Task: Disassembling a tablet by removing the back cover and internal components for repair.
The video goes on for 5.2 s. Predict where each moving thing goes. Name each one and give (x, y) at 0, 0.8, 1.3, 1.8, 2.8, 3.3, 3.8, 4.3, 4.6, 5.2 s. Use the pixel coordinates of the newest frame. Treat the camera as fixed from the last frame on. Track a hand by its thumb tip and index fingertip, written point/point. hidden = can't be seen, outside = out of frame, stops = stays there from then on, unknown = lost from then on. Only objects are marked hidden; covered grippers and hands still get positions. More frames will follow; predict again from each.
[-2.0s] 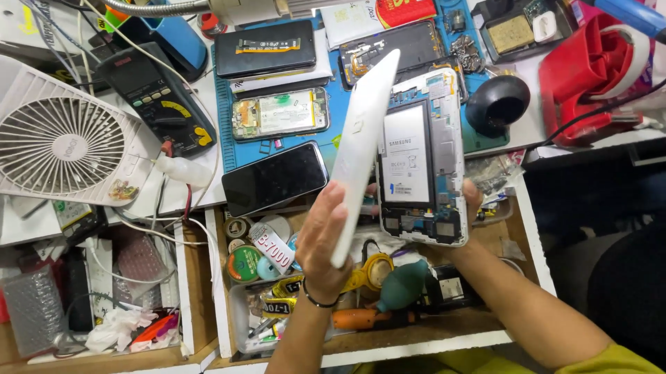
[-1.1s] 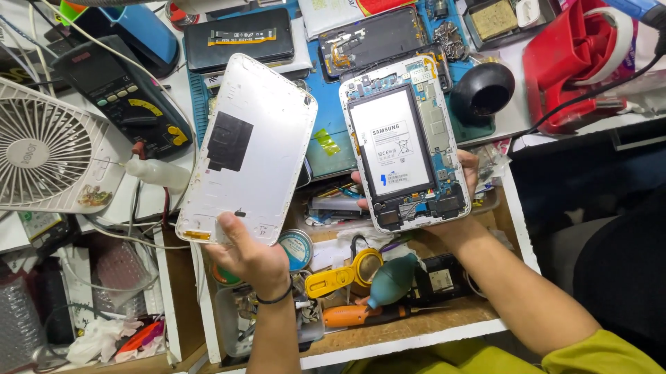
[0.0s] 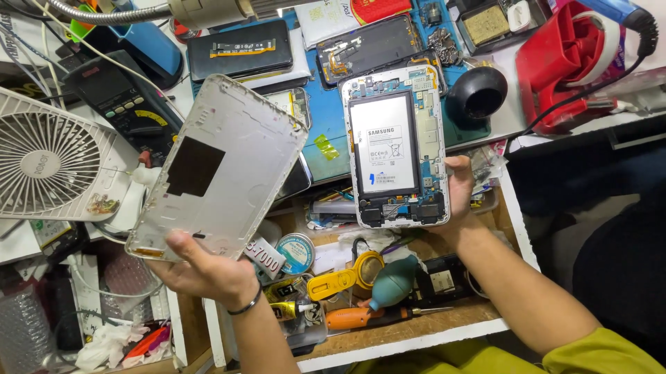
white tablet back cover: (221, 171) (356, 313) (360, 283) (364, 300) stops
Samsung tablet body: (395, 146) (405, 141) (401, 142) (398, 142) (373, 159) (360, 240) (347, 166) (369, 188) (372, 187) (368, 196)
left hand: (167, 230)/(141, 225) (341, 250)/(344, 236) (335, 226)/(333, 213) (322, 205)/(330, 193) (287, 194)/(299, 181) (276, 199)/(291, 194) (316, 209)/(301, 174) (338, 213)/(330, 182) (314, 207)/(329, 216) (152, 241)/(155, 248)
right hand: (452, 159)/(410, 127) (430, 149)/(395, 135) (426, 148)/(390, 130) (422, 153)/(384, 134) (460, 142)/(385, 143) (432, 167)/(373, 192) (415, 168)/(370, 168) (388, 182)/(372, 181) (395, 175)/(382, 176) (390, 183)/(376, 186)

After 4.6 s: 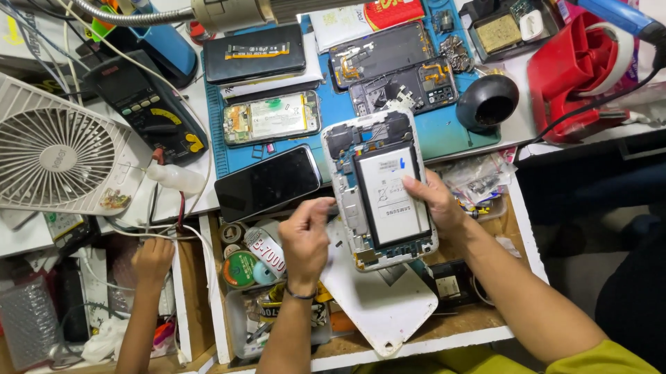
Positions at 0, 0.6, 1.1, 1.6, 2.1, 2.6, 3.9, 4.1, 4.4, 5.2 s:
Samsung tablet body: (380, 190) (376, 199) (371, 197) (367, 197) (368, 198) (367, 198) (366, 201) (365, 203) (369, 202) (373, 210)
left hand: (322, 208)/(337, 217) (159, 238)/(162, 245) (340, 184)/(337, 172) (342, 185)/(339, 173) (343, 184)/(335, 174) (342, 184)/(340, 175) (340, 185)/(341, 173) (339, 185)/(340, 176) (336, 194)/(294, 162) (354, 206)/(322, 166)
right hand: (403, 178)/(390, 179) (397, 187)/(383, 189) (385, 182)/(372, 185) (384, 188)/(369, 191) (386, 189)/(370, 190) (389, 194)/(368, 189) (390, 202)/(374, 199) (386, 199)/(367, 197) (403, 200)/(390, 199) (396, 187)/(381, 187)

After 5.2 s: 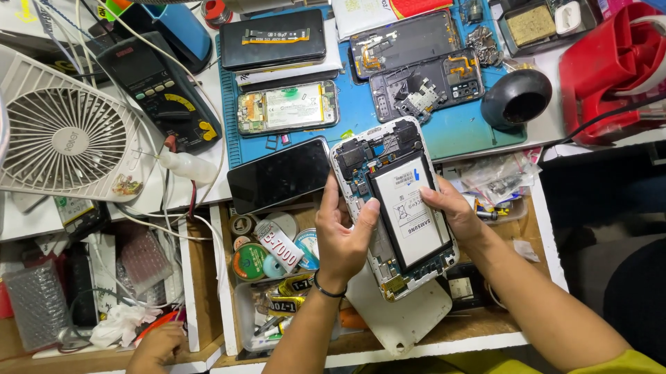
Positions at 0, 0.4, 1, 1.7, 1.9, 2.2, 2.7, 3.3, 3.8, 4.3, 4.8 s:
left hand: (377, 204)/(343, 160) (378, 207)/(345, 163) (370, 203)/(344, 163) (365, 189)/(350, 167) (358, 186)/(355, 173) (358, 186)/(357, 174) (357, 188)/(346, 179) (348, 194)/(347, 185) (348, 192)/(347, 185) (348, 195)/(348, 181) (346, 194)/(340, 175)
right hand: (419, 185)/(403, 184) (421, 188)/(404, 183) (429, 197)/(414, 187) (416, 197)/(397, 188) (409, 200)/(393, 190) (402, 192)/(389, 185) (418, 205)/(406, 220) (427, 209)/(415, 222) (415, 212)/(410, 218) (423, 208)/(415, 210) (462, 195)/(440, 200)

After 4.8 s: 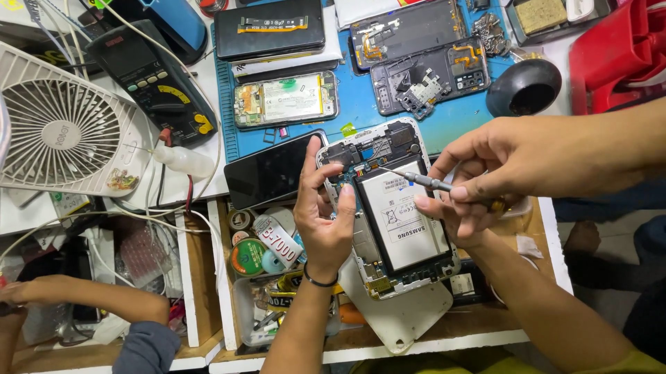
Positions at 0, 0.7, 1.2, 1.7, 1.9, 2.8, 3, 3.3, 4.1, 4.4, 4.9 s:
left hand: (347, 190)/(341, 170) (347, 189)/(343, 168) (347, 188)/(344, 169) (351, 188)/(352, 173) (351, 188)/(357, 171) (343, 178)/(359, 168) (345, 177)/(358, 166) (349, 174)/(356, 160) (344, 179)/(332, 159) stops
right hand: (468, 192)/(445, 195) (563, 157)/(539, 161) (458, 191)/(444, 192) (431, 188)/(417, 191) (449, 142)/(411, 133) (446, 89)/(415, 95) (455, 95)/(415, 99) (456, 151)/(425, 142) (434, 182)/(424, 184) (431, 182)/(417, 179) (416, 197)/(417, 197)

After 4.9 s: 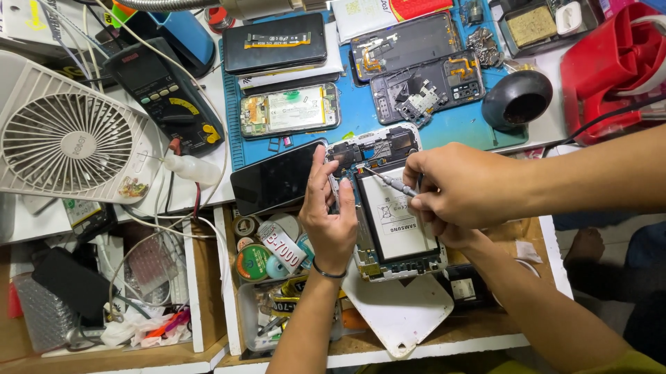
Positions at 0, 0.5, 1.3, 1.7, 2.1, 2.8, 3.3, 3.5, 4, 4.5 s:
white tablet back cover: (398, 302) (398, 302) (398, 302) (398, 302) (398, 302) (390, 277) (308, 295) (307, 297) (304, 304) (304, 304)
Samsung tablet body: (387, 201) (386, 201) (386, 201) (384, 202) (426, 172) (468, 146) (481, 147) (481, 146) (482, 149) (469, 152)
metal tweezers: hidden hidden hidden hidden hidden hidden hidden hidden (373, 187) (357, 190)
left hand: (343, 183)/(335, 166) (341, 183)/(339, 166) (342, 184)/(339, 168) (355, 181)/(348, 167) (383, 192)/(367, 158) (361, 226)/(346, 207) (253, 257)/(254, 238) (267, 246)/(265, 230) (375, 209)/(368, 215) (393, 204)/(394, 208)
right hand: (416, 201)/(416, 201) (416, 197)/(412, 190) (452, 204)/(430, 199) (408, 195)/(390, 185) (449, 167)/(440, 144) (496, 153)/(478, 136) (507, 150)/(484, 129) (507, 151)/(484, 129) (507, 150)/(482, 132) (496, 154)/(473, 130)

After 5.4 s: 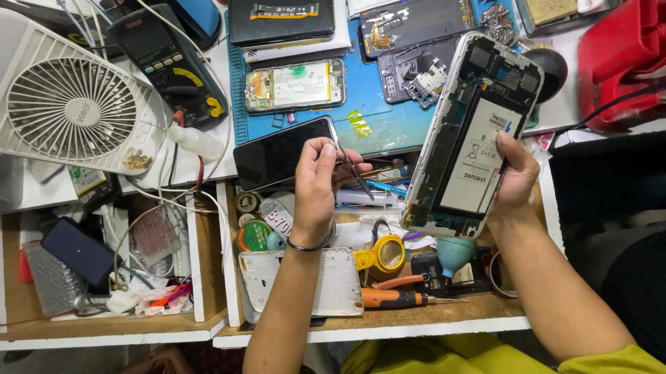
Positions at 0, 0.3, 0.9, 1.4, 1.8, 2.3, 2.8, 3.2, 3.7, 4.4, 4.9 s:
Samsung tablet body: (472, 136) (453, 148) (407, 184) (403, 188) stops
metal tweezers: (354, 171) (337, 153) (360, 165) (362, 169) (361, 170) (368, 167) (367, 167) (372, 163) stops
left hand: (327, 147)/(334, 147) (328, 144)/(332, 137) (374, 166)/(368, 155) (377, 168)/(359, 160) (374, 168)/(355, 157) (380, 165)/(370, 167) (379, 164)/(368, 168) (380, 163)/(373, 175) stops
right hand: (501, 147)/(491, 115) (480, 153)/(472, 123) (434, 178)/(420, 161) (423, 183)/(406, 167) stops

